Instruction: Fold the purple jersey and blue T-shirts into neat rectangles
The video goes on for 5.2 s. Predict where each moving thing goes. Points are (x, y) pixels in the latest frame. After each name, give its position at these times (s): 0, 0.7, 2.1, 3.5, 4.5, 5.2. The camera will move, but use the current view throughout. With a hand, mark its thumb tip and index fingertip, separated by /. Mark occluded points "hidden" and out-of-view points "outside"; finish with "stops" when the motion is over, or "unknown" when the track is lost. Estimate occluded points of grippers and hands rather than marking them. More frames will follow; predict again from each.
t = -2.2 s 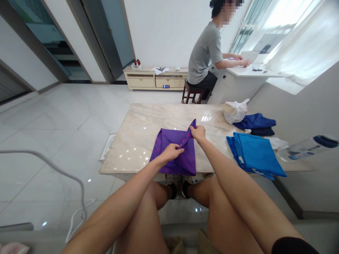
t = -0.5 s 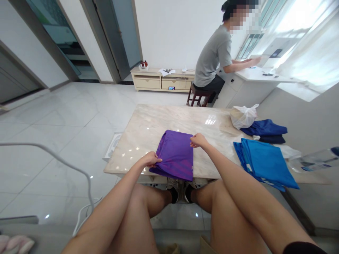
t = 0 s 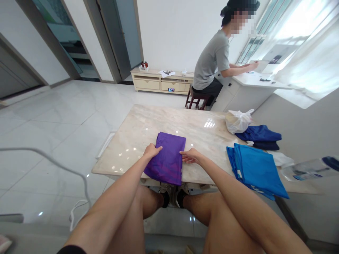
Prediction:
purple jersey: (168, 158) (173, 147) (175, 156) (129, 140) (126, 137) (126, 137)
bright blue T-shirt: (259, 169) (259, 169) (259, 169) (259, 169) (262, 166) (254, 159)
left hand: (162, 148)/(157, 148) (166, 139)/(164, 138) (166, 148)/(162, 150) (141, 143)/(139, 136) (179, 204)/(176, 203) (185, 199)/(181, 198)
right hand: (177, 152)/(183, 155) (188, 137)/(189, 140) (190, 155)/(190, 154) (184, 153)/(184, 155) (241, 173)/(242, 170) (259, 168)/(256, 168)

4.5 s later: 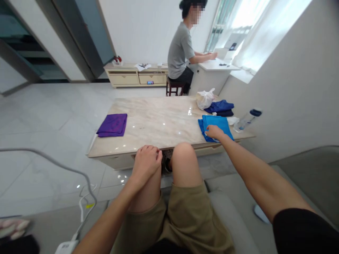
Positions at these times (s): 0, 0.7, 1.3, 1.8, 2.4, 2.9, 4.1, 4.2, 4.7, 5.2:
bright blue T-shirt: (218, 126) (214, 124) (169, 122) (155, 138) (143, 135) (131, 137) (179, 142) (182, 140) (183, 131) (178, 133)
left hand: (159, 151)/(158, 154) (163, 148)/(161, 151) (152, 136)/(146, 123) (147, 128)/(153, 127) (131, 117)/(136, 121) (86, 120)/(81, 127) (151, 152)/(150, 141) (161, 150)/(160, 138) (118, 137)/(123, 135) (114, 124)/(114, 135)
right hand: (204, 133)/(205, 131) (214, 126)/(214, 128) (186, 89)/(185, 96) (161, 124)/(163, 111) (154, 129)/(154, 117) (176, 119)/(166, 118) (179, 135)/(177, 138) (176, 130)/(174, 133) (215, 103)/(212, 101) (219, 108)/(217, 108)

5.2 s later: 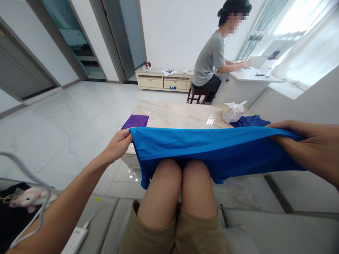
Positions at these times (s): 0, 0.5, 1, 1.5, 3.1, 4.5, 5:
bright blue T-shirt: (204, 150) (199, 149) (195, 66) (183, 106) (186, 123) (209, 151) (197, 100)
left hand: (142, 131)/(139, 140) (142, 131)/(139, 141) (139, 37)/(147, 42) (158, 107)/(159, 107) (207, 140)/(202, 136) (102, 146)/(112, 153) unknown
right hand: (269, 132)/(263, 130) (255, 140)/(246, 135) unknown

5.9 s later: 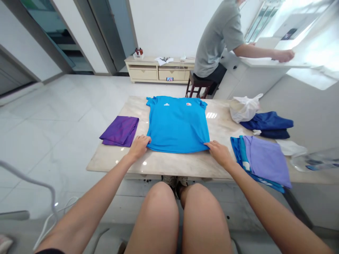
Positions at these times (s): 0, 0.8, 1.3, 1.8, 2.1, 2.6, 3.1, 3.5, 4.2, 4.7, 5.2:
bright blue T-shirt: (177, 126) (181, 143) (180, 124) (180, 142) (182, 146) (182, 151) (181, 151) (181, 158) (181, 156) stops
left hand: (145, 146)/(151, 145) (164, 142)/(161, 134) (166, 119)/(163, 114) (163, 145)/(160, 137) (162, 163)/(158, 153) (154, 136)/(153, 130) (153, 132)/(147, 125) (149, 152)/(144, 143) (149, 145)/(143, 136) (143, 139)/(139, 132) (144, 134)/(142, 133)
right hand: (211, 148)/(204, 145) (196, 144)/(199, 136) (193, 120)/(196, 115) (196, 146)/(200, 138) (203, 165)/(205, 155) (211, 133)/(214, 128) (209, 132)/(214, 128) (220, 151)/(221, 146) (224, 144)/(223, 143) (212, 145)/(218, 141) unknown

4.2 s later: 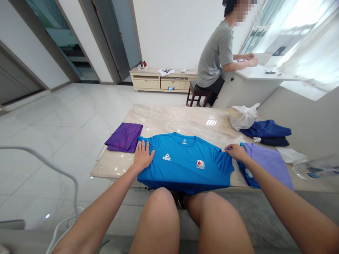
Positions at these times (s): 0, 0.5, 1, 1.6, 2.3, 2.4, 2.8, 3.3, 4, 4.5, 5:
bright blue T-shirt: (184, 162) (185, 163) (185, 161) (184, 155) (183, 154) (182, 153) (183, 148) (182, 154) (184, 161) stops
left hand: (153, 150)/(147, 142) (147, 144)/(143, 138) (148, 140)/(146, 139) (165, 158)/(162, 149) (165, 147)/(163, 138) (166, 142)/(164, 134) (167, 130)/(164, 124) (163, 151)/(161, 142) (151, 155)/(150, 148) (145, 152)/(145, 144) (145, 151)/(146, 144)
right hand: (226, 150)/(225, 150) (215, 152)/(220, 148) unknown

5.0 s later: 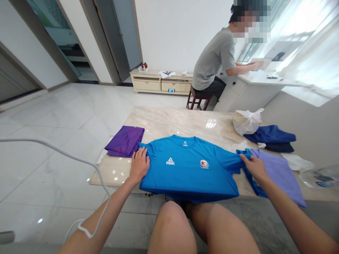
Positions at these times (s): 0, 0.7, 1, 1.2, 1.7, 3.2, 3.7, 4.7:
bright blue T-shirt: (187, 168) (185, 168) (180, 167) (180, 166) (180, 166) (191, 168) stops
left hand: (148, 156)/(148, 149) (148, 156)/(148, 149) (148, 156)/(148, 149) (148, 156)/(148, 149) (148, 156)/(148, 149) (177, 162)/(179, 152) (174, 161)/(174, 152) (175, 146)/(170, 148)
right hand: (240, 154)/(242, 160) (207, 153)/(207, 156) (201, 161)/(200, 155) (200, 164)/(200, 155) (200, 164)/(200, 153) (204, 163)/(204, 153) (206, 160)/(204, 151) (207, 150)/(213, 150)

